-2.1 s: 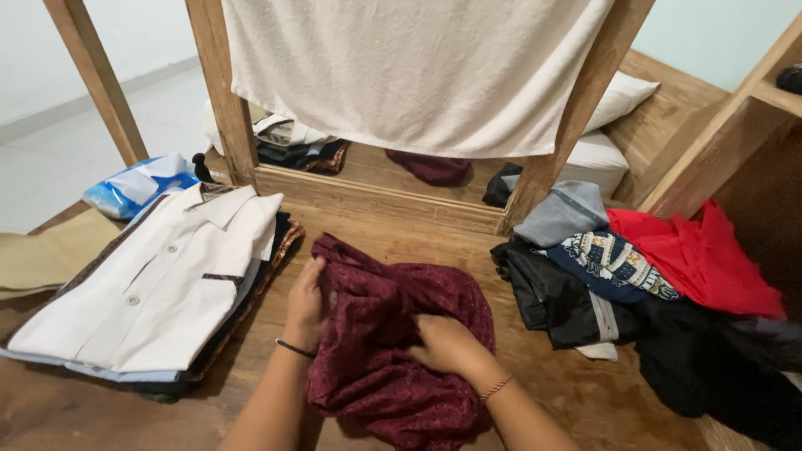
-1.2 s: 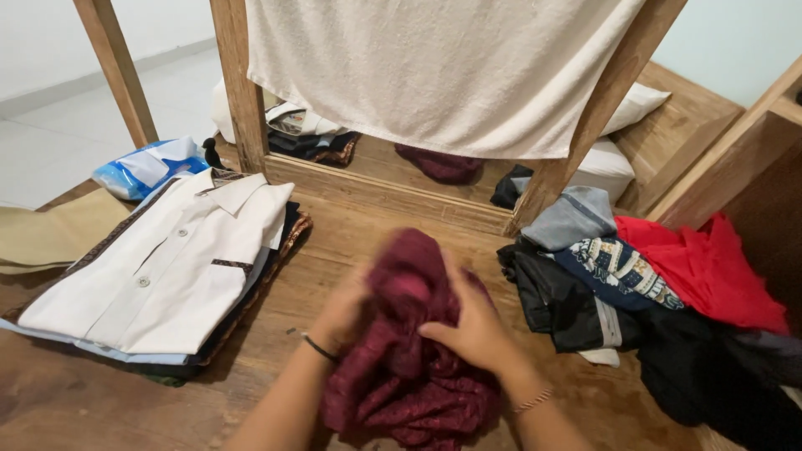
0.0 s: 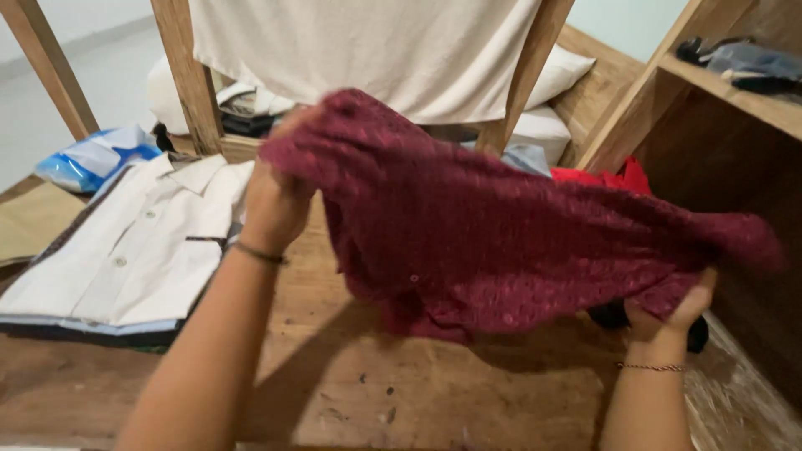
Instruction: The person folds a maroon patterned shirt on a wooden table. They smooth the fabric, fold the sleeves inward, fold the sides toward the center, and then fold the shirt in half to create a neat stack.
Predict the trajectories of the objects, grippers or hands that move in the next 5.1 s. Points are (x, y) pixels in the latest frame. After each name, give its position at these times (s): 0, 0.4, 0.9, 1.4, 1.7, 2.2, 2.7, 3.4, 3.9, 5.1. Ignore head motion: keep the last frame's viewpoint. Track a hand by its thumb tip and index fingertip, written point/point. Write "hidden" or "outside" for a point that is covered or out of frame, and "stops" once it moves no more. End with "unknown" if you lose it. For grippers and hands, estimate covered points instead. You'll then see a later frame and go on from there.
maroon patterned shirt: (489, 232) (444, 325) (444, 307) (429, 392) (429, 382) (431, 376) (422, 369) (437, 373) (436, 376) (443, 358)
left hand: (329, 160)/(326, 115) (308, 358)/(315, 298) (275, 286)/(310, 254) (309, 343)/(364, 310) (346, 297)/(345, 290) (303, 335)/(305, 328) (380, 313)/(377, 306) (342, 278)/(345, 280) (337, 268)/(332, 277) (292, 247)/(294, 247)
right hand: (703, 258)/(686, 224) (592, 338)/(575, 324) (611, 317)/(607, 306) (572, 354)/(566, 332) (528, 338)/(529, 322) (592, 387)/(568, 378) (516, 358)/(526, 365) (559, 331)/(544, 330) (533, 391)/(520, 375) (691, 348)/(699, 324)

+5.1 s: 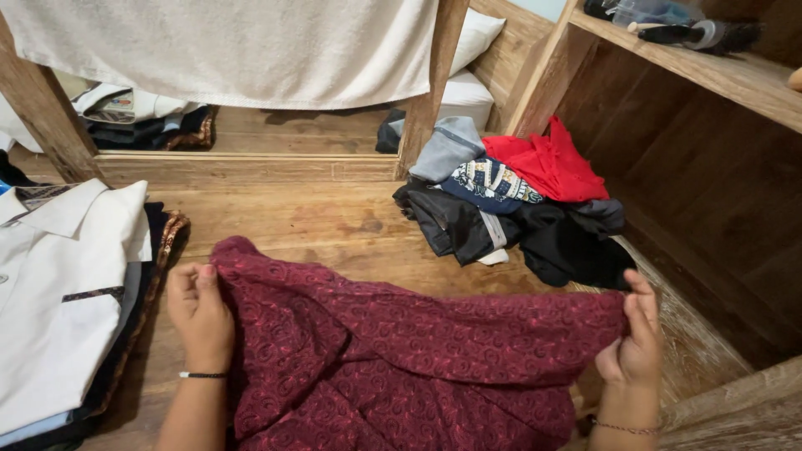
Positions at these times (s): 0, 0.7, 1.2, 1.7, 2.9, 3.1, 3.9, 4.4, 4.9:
maroon patterned shirt: (401, 363) (422, 365) (414, 311) (406, 313) (394, 313) (394, 297) (397, 315) stops
left hand: (208, 270)/(210, 270) (126, 275)/(129, 304) (297, 136)/(279, 76) (264, 282)/(255, 262) (251, 288)/(227, 263) (251, 289)/(227, 263) (331, 322)/(327, 281) (288, 297)/(283, 269) (268, 287)/(261, 261)
right hand: (627, 297)/(630, 273) (747, 326)/(754, 300) (555, 191)/(572, 167) (469, 274)/(476, 252) (526, 237)/(539, 237) (524, 224)/(533, 224) (416, 254)/(418, 225) (366, 291)/(371, 257) (508, 286)/(526, 265)

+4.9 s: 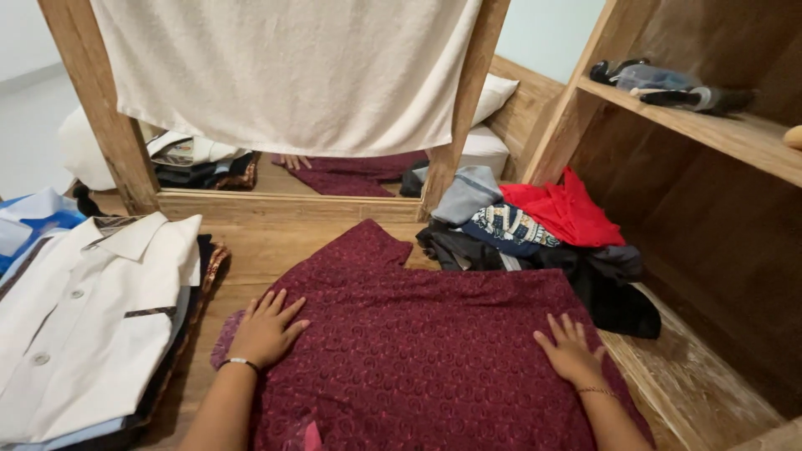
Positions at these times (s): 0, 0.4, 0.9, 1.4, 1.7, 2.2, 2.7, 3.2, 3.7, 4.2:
maroon patterned shirt: (426, 357) (426, 357) (426, 357) (426, 357) (426, 357) (445, 369) (438, 373) (442, 394) (446, 372) (416, 323)
left hand: (306, 323)/(300, 298) (310, 322)/(305, 295) (314, 308)/(312, 287) (349, 437)/(355, 387) outside/(315, 405) outside/(293, 404) outside outside (356, 337)/(355, 307) (365, 362)/(354, 313)
right hand: (534, 337)/(551, 317) (526, 319)/(544, 305) (527, 300)/(537, 296) (482, 368)/(482, 334) (543, 411)/(548, 379) outside outside outside (421, 350)/(408, 329) (411, 267)/(413, 264)

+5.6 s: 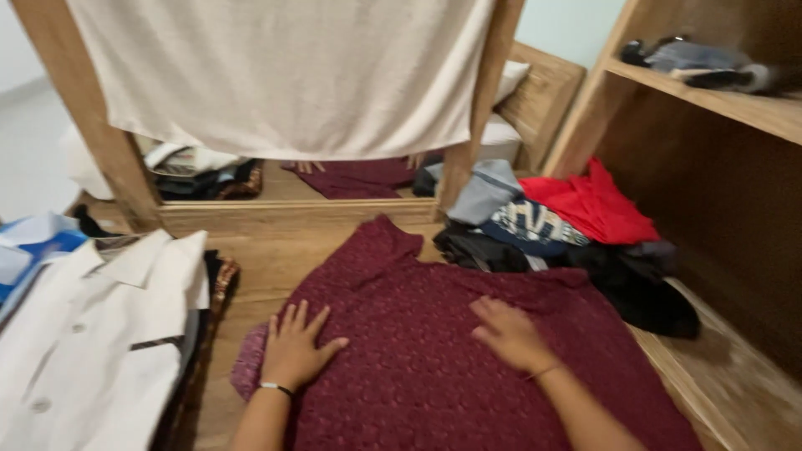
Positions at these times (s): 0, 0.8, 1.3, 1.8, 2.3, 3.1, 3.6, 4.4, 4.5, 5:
left hand: (344, 343)/(323, 309) (345, 343)/(325, 311) (341, 339)/(325, 313) (339, 339)/(322, 308) (337, 329)/(322, 302) outside/(428, 390) (299, 449)/(276, 399) (385, 395)/(375, 349) stops
right hand: (478, 334)/(475, 307) (616, 407)/(630, 377) (625, 406)/(642, 382) (621, 404)/(642, 377) (550, 324)/(560, 299) (487, 395)/(487, 347) (608, 422)/(621, 386) (582, 380)/(593, 352) (579, 372)/(598, 348) (460, 338)/(457, 310)

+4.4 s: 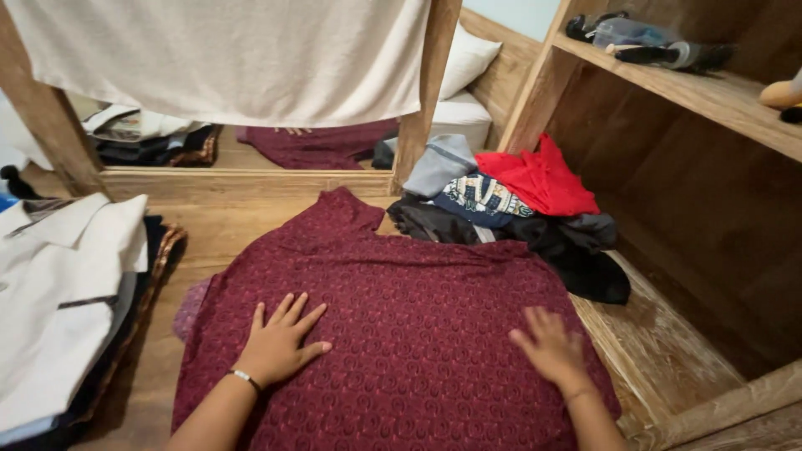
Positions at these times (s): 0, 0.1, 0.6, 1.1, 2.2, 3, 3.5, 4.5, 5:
left hand: (328, 347)/(321, 306) (329, 348)/(323, 305) (328, 352)/(325, 311) (326, 353)/(324, 309) (374, 372)/(378, 314) (325, 335)/(314, 296) (298, 327)/(280, 286) unknown
right hand: (511, 330)/(526, 307) (510, 323)/(531, 303) (399, 294)/(401, 269) (364, 344)/(355, 313) (433, 291)/(447, 268) (376, 375)/(369, 331) (517, 340)/(530, 316) (590, 436)/(623, 422) outside/(627, 433)

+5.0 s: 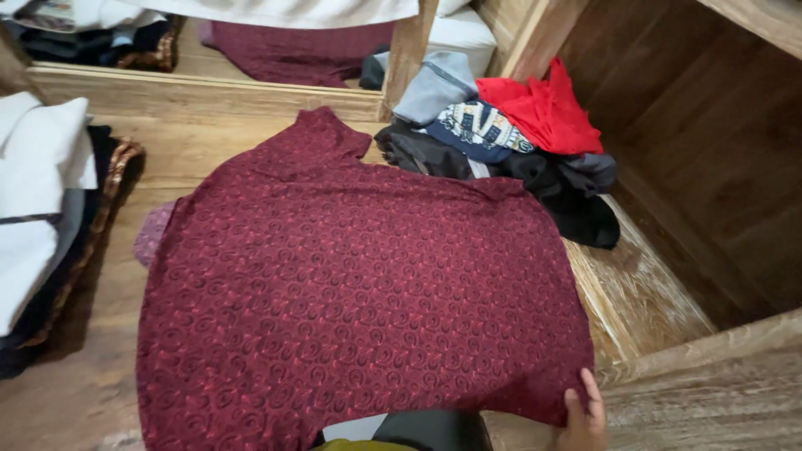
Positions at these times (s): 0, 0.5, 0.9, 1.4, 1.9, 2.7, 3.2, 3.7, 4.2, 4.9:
maroon patterned shirt: (357, 286) (359, 279) (374, 247) (390, 245) (379, 239) (384, 253) (374, 232) (374, 236) (384, 245) (390, 239)
right hand: (570, 396)/(585, 373) (591, 350)/(588, 330) (619, 300)/(595, 291) (583, 278)/(570, 263) (400, 352)/(387, 307) (364, 243)/(349, 225) (296, 214)/(301, 209) (318, 198)/(324, 208) (325, 203)/(328, 201) (326, 204)/(329, 176)

